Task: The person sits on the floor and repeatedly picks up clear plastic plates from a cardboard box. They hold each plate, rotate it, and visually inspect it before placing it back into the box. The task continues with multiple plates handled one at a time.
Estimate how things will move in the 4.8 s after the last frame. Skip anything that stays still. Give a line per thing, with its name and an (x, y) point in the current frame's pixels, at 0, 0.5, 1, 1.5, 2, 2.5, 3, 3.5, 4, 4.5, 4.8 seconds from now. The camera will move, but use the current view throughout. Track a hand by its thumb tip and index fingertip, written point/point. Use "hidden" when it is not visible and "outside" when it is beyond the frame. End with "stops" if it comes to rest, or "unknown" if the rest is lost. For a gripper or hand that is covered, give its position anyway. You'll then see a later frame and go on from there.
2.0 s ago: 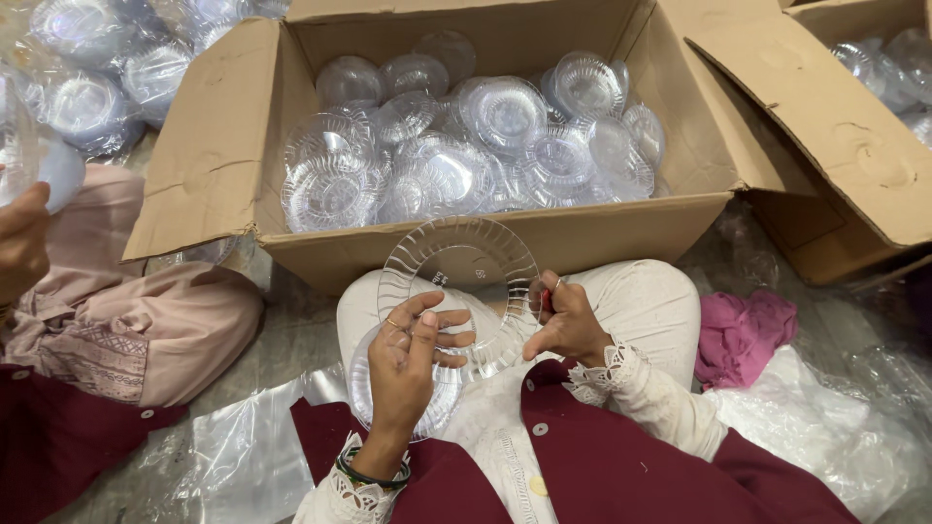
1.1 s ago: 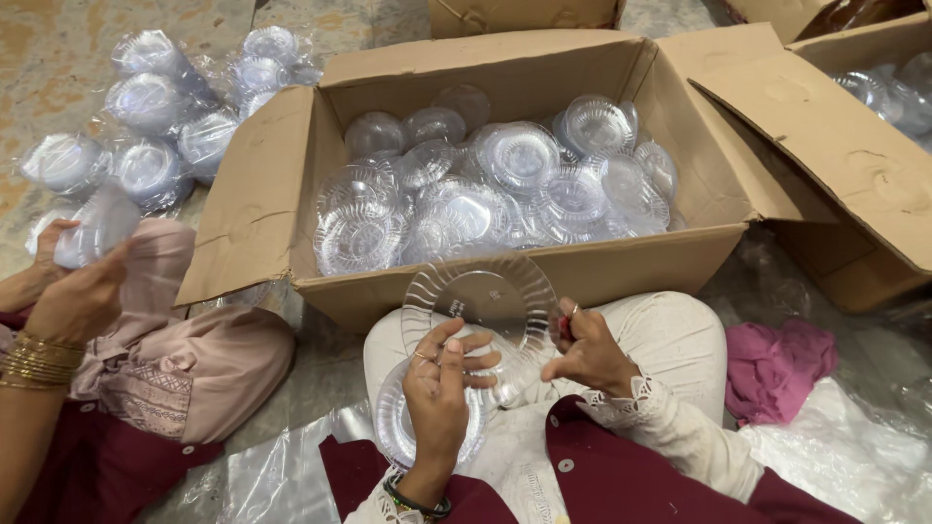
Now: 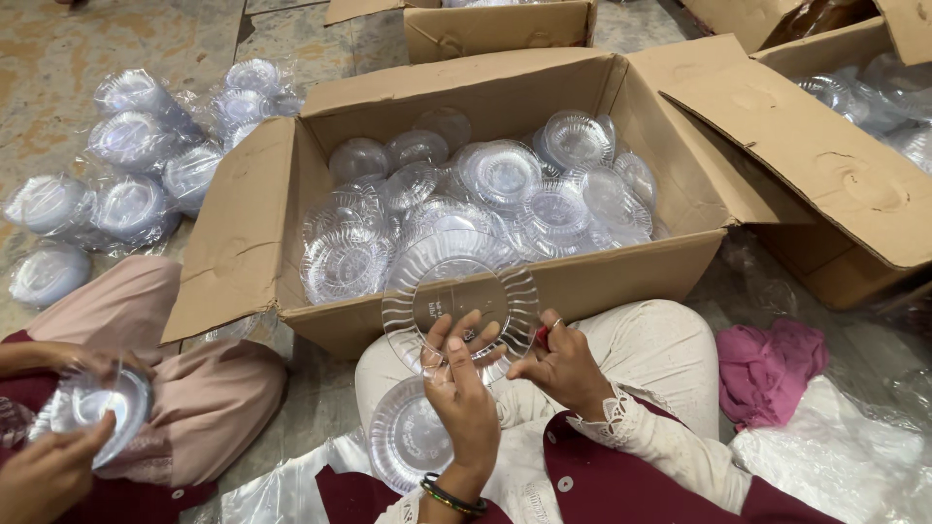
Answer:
red-handled knife: (542, 338) (533, 333) (522, 348) (518, 345) (539, 352) (561, 359) (535, 356) (500, 382) (493, 401) (575, 338) (676, 230)
clear plastic plate: (460, 306) (451, 308) (448, 309) (448, 310) (455, 317) (476, 352) (418, 392) hidden hidden hidden hidden
small stack of clear plates: (424, 435) (424, 435) (424, 435) (424, 435) (424, 435) (424, 435) (424, 435) (415, 410) (417, 406) (409, 426) (415, 446)
left hand: (456, 341)/(451, 319) (452, 345)/(447, 320) (455, 344)/(448, 320) (455, 346)/(446, 323) (423, 341)/(427, 324) (435, 361)/(443, 352) (393, 386)/(381, 383) (425, 426)/(405, 407) (422, 430)/(399, 417) (401, 443)/(381, 439) (403, 469)/(386, 456)
right hand: (509, 376)/(535, 329) (502, 373)/(519, 321) (493, 368)/(514, 333) (492, 364)/(513, 343) (559, 331)/(547, 340) (539, 410)/(556, 359) (511, 372)/(531, 366) (472, 406)/(470, 371) (472, 420)/(464, 381) (552, 358)/(555, 356) (646, 238)/(668, 234)

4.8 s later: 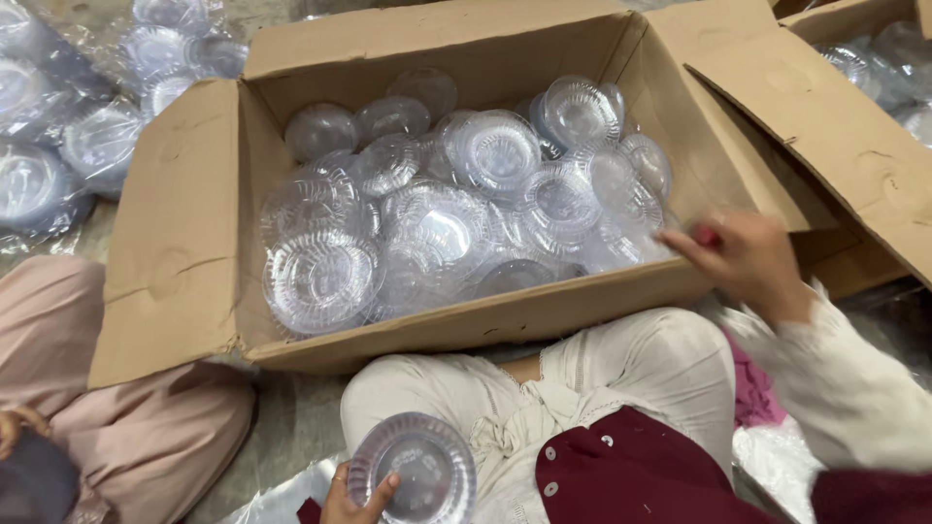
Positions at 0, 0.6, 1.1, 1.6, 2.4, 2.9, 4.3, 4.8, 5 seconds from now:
red-handled knife: (705, 236) (541, 133) (509, 148) (492, 144) (486, 163) (549, 159) (594, 111) (572, 124) (558, 128)
small stack of clear plates: (412, 473) (554, 388) (547, 350) stops
stack of clear plates: (495, 153) (495, 153) (486, 177) (453, 159) (436, 159) (483, 133) (399, 130) (406, 137) (399, 140)
stack of clear plates: (577, 114) (577, 114) (577, 114) (577, 114) (577, 114) (577, 114) (577, 114) (541, 127) (529, 138)
left hand: (393, 479)/(372, 463) (550, 385)/(534, 355) (540, 404)/(530, 380) (443, 180)/(410, 168) (429, 175)/(390, 167) (459, 141)/(461, 151) (378, 148)/(381, 148) (386, 150)/(381, 151) (380, 153)/(374, 159)
right hand: (671, 244)/(695, 239) (527, 150)/(545, 141) (492, 169)/(510, 157) (463, 165)/(477, 156) (446, 152)/(470, 134) (515, 145)/(527, 117) (565, 152)/(585, 120) (548, 147)/(568, 116) (539, 150)/(560, 137)

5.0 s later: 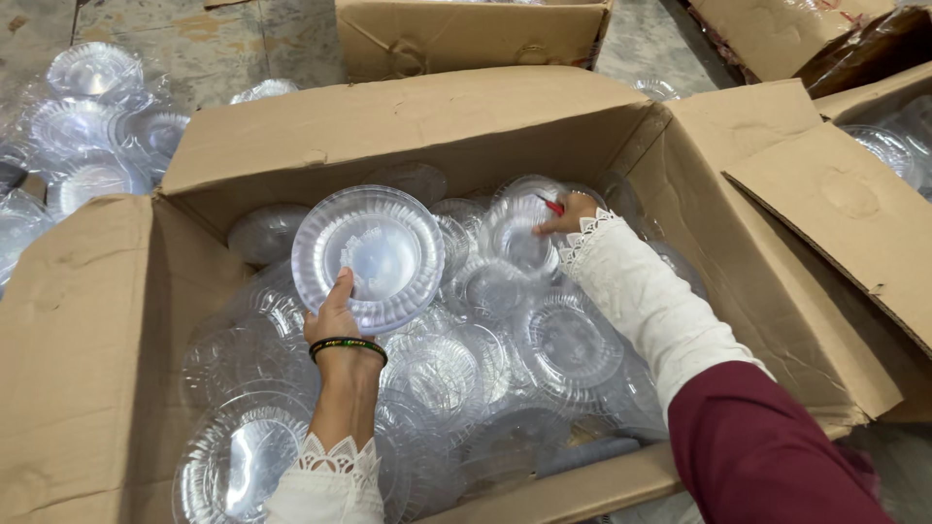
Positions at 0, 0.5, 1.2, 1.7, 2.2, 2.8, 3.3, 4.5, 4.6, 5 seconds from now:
red-handled knife: (556, 208) (627, 154) (529, 206) (615, 148) (599, 159) (528, 213) (547, 197) (548, 199) (504, 205) (502, 207)
stack of clear plates: (368, 259) (412, 270) (429, 265) (402, 240) (388, 240) (410, 246) (395, 245) (403, 245) (408, 247) (399, 256)
stack of clear plates: (527, 233) (555, 185) (443, 249) (405, 235) (395, 237) (411, 250) (456, 173) (414, 244) (426, 253) hidden
left hand: (345, 271)/(338, 271) (385, 277)/(360, 286) (370, 255)/(383, 266) (370, 255)/(349, 259) (353, 255)/(333, 257) (376, 248)/(356, 253) (337, 250)/(343, 260) (363, 246)/(348, 254) (354, 247)/(353, 257) (381, 276)/(363, 262)
right hand: (536, 235)/(558, 215) (583, 156)/(584, 136) (496, 190)/(503, 182) (598, 102)/(605, 98) (596, 100)/(591, 100) (480, 203)/(485, 179) (517, 161)/(517, 165) (508, 169)/(501, 150) (471, 223)/(470, 192) (478, 216)/(473, 204)

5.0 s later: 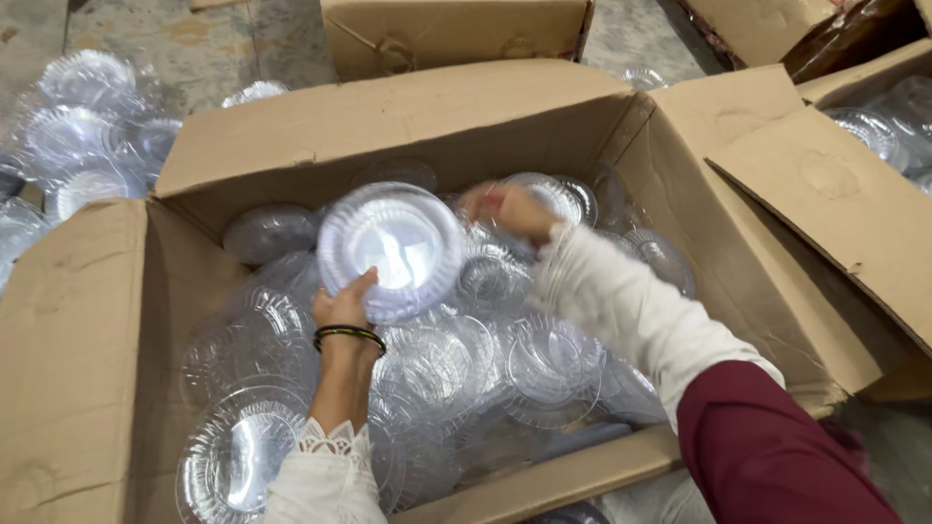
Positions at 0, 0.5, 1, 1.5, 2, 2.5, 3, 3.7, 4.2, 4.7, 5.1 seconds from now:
red-handled knife: (492, 201) (566, 200) (585, 148) (571, 207) (539, 208) (526, 198) (449, 237) (467, 221) (477, 212) (549, 184) (602, 155)
stack of clear plates: (392, 252) (355, 248) (348, 245) (350, 249) (341, 255) (354, 260) (338, 261) (283, 242) (290, 241) (305, 222) (299, 210)
stack of clear plates: (536, 208) (536, 208) (536, 208) (531, 215) (517, 214) (507, 216) (424, 221) hidden hidden hidden hidden
clear plastic plate: hidden hidden hidden hidden hidden hidden (498, 213) (498, 213) (440, 226) (500, 226) (545, 190)
left hand: (374, 271)/(357, 259) (343, 266)/(326, 262) (336, 268)/(319, 261) (337, 272)/(324, 268) (321, 275)/(323, 277) (336, 275)/(335, 276) (313, 269)/(320, 256) (264, 283)/(294, 245) (268, 279)/(295, 248) (279, 260)/(302, 223) (277, 253)/(307, 217)
right hand: (468, 210)/(464, 198) (529, 220)/(561, 206) (571, 170)/(576, 160) (538, 220)/(571, 213) (507, 227)/(519, 206) (495, 216)/(506, 199) (407, 223)/(412, 200) (508, 201)/(533, 206) (453, 225)/(467, 219) (532, 191)/(541, 187) (577, 165)/(586, 152)

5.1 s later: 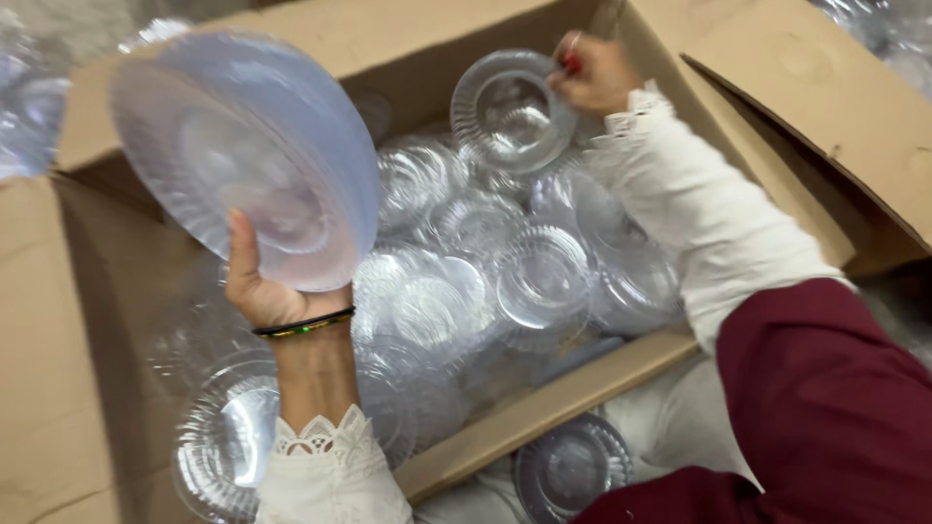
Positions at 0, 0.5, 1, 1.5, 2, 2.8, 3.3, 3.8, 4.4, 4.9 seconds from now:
red-handled knife: (571, 64) (673, 90) (632, 119) (662, 91) (707, 101) (740, 168) (682, 138) (695, 125) (644, 141) (634, 159)
stack of clear plates: (245, 160) (266, 169) (286, 162) (300, 162) (319, 177) (305, 180) (307, 175) (311, 173) (313, 175) (316, 168)
clear plastic plate: (514, 112) (600, 107) hidden hidden hidden hidden hidden hidden hidden hidden
clear plastic plate: hidden hidden (570, 94) (608, 123) (641, 143) (671, 194) (652, 183) (645, 155) (585, 167) hidden
left hand: (230, 214)/(256, 169) (251, 215)/(263, 175) (266, 203)/(272, 169) (279, 200)/(288, 171) (299, 206)/(306, 180) (290, 212)/(300, 183) (292, 209)/(298, 181) (294, 207)/(304, 184) (296, 206)/(306, 184) (300, 203)/(309, 181)
right hand: (546, 80)/(554, 63) (656, 86)/(665, 81) (583, 118)/(566, 111) (664, 102)/(644, 84) (702, 106)/(687, 90) (714, 159)/(728, 157) (676, 149)/(691, 147) (680, 132)/(694, 133) (632, 147)/(636, 147) (610, 197)/(628, 195)

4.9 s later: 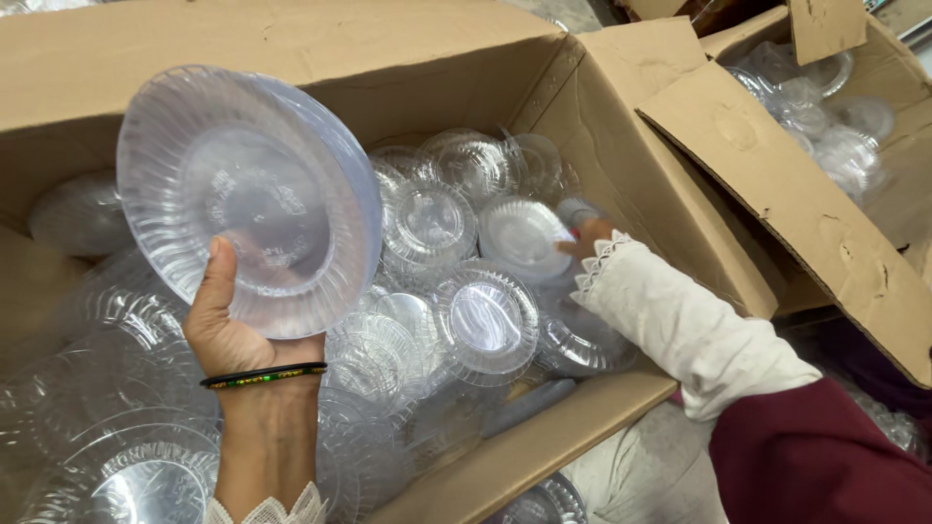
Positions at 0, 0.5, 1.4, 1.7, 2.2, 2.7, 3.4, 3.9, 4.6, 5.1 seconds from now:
red-handled knife: (587, 206) (576, 219) (714, 327) (578, 517) outside outside outside outside outside outside
stack of clear plates: (249, 201) (256, 195) (271, 295) outside outside outside outside outside outside outside
stack of clear plates: (526, 240) (519, 231) (805, 361) outside outside hidden hidden hidden hidden hidden
left hand: (225, 244)/(238, 214) (224, 236)/(241, 202) (212, 333)/(235, 286) outside outside outside outside outside outside outside
right hand: (559, 238)/(576, 237) (545, 236)/(562, 219) (705, 285)/(673, 236) outside/(497, 515) outside outside outside outside outside outside

